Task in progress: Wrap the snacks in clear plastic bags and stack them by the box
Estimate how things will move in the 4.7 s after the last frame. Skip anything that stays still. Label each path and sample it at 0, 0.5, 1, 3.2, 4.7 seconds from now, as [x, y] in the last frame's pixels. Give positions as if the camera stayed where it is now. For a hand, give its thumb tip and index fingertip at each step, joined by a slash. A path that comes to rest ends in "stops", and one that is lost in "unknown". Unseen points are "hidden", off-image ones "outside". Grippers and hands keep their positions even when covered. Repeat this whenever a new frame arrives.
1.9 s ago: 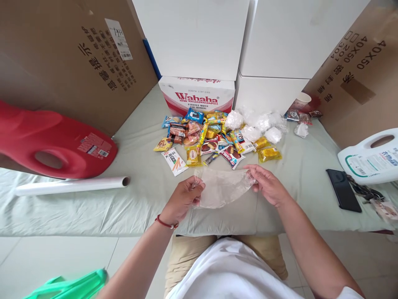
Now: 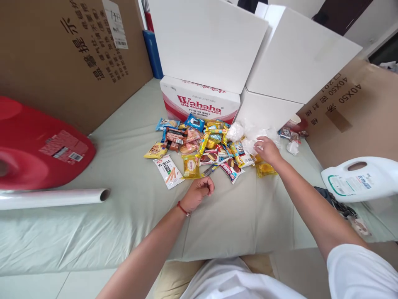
clear plastic bag: [251, 145] [220, 187] [214, 185] [227, 199] [227, 194]
left hand: [211, 192]/[211, 192] [215, 186]/[222, 174] [212, 179]/[211, 182] [218, 183]/[220, 180] [202, 174]/[207, 177]
right hand: [255, 148]/[255, 147] [216, 191]/[217, 192] [264, 190]/[264, 186] unknown

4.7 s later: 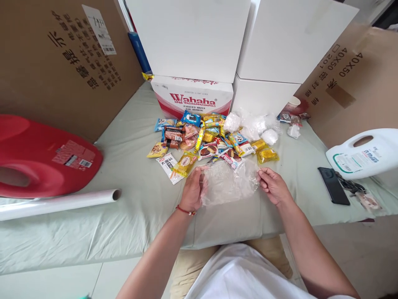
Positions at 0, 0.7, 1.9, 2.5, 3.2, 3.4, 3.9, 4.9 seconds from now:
clear plastic bag: [229, 183] [237, 202] [214, 220] [218, 191] [226, 208] [228, 206] [221, 212] [241, 212]
left hand: [202, 166]/[208, 169] [205, 176]/[209, 180] [180, 192]/[180, 197] [192, 198]/[199, 179] [185, 227]/[186, 236] [192, 227]/[181, 238] [172, 236]/[179, 241] [185, 221]/[190, 208]
right hand: [259, 172]/[261, 175] [209, 224]/[207, 211] [247, 187]/[249, 191] [243, 190]/[232, 175] [260, 206]/[254, 213] [271, 200]/[265, 206] [231, 199]/[221, 189] [203, 229]/[196, 209]

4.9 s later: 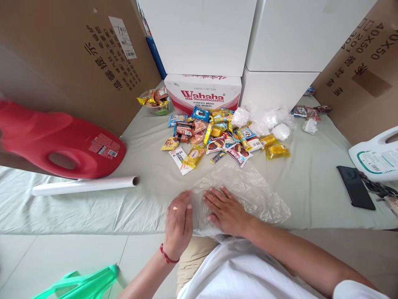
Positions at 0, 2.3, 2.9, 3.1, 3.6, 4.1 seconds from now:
clear plastic bag: [239, 201] [228, 202] stops
clear round plastic tub: [157, 102] [197, 120] [193, 154] [206, 167] [226, 148] [362, 123]
bunch of green and tan snack packets: [154, 96] [200, 119] stops
left hand: [190, 207]/[195, 196] [176, 116]/[173, 121] [199, 161]/[199, 160] [200, 176]/[201, 173] [212, 188]/[212, 182] [209, 190]/[209, 176]
right hand: [207, 216]/[201, 199] [206, 191]/[200, 181] [219, 173]/[212, 164] [224, 167]/[213, 159] [245, 159]/[237, 162] [343, 135]/[338, 134]

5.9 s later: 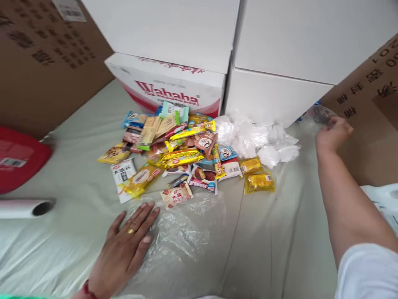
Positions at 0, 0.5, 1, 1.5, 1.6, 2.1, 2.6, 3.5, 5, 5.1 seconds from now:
bunch of yellow snack bars: [183, 157] [183, 157] [183, 157] [180, 158] [183, 157] [170, 217] [151, 252] [142, 272] stops

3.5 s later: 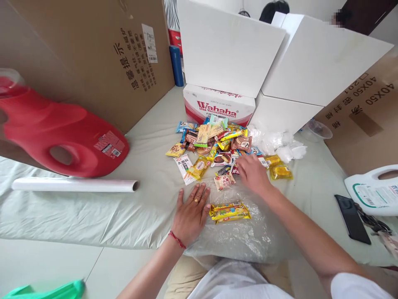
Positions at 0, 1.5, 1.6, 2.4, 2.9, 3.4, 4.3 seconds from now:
clear plastic bag: [231, 226] [231, 226] [231, 226] [225, 206] [222, 207] [237, 210] [231, 211]
right hand: [236, 167]/[231, 161] [236, 251]/[229, 220] [246, 274]/[236, 241] [238, 194]/[237, 199] [236, 191]/[237, 194] [238, 186]/[237, 183] [233, 210]/[222, 205]

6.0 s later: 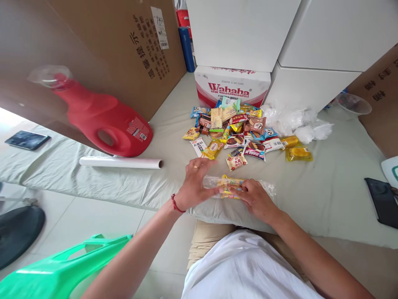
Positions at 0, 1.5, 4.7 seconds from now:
clear plastic bag: [236, 188] [247, 188] [350, 111]
bunch of yellow snack bars: [231, 188] [240, 188] [350, 111]
left hand: [222, 183]/[215, 162] [233, 180]/[236, 186] unknown
right hand: [243, 193]/[230, 191] [244, 196]/[230, 189] [370, 107]/[357, 109]

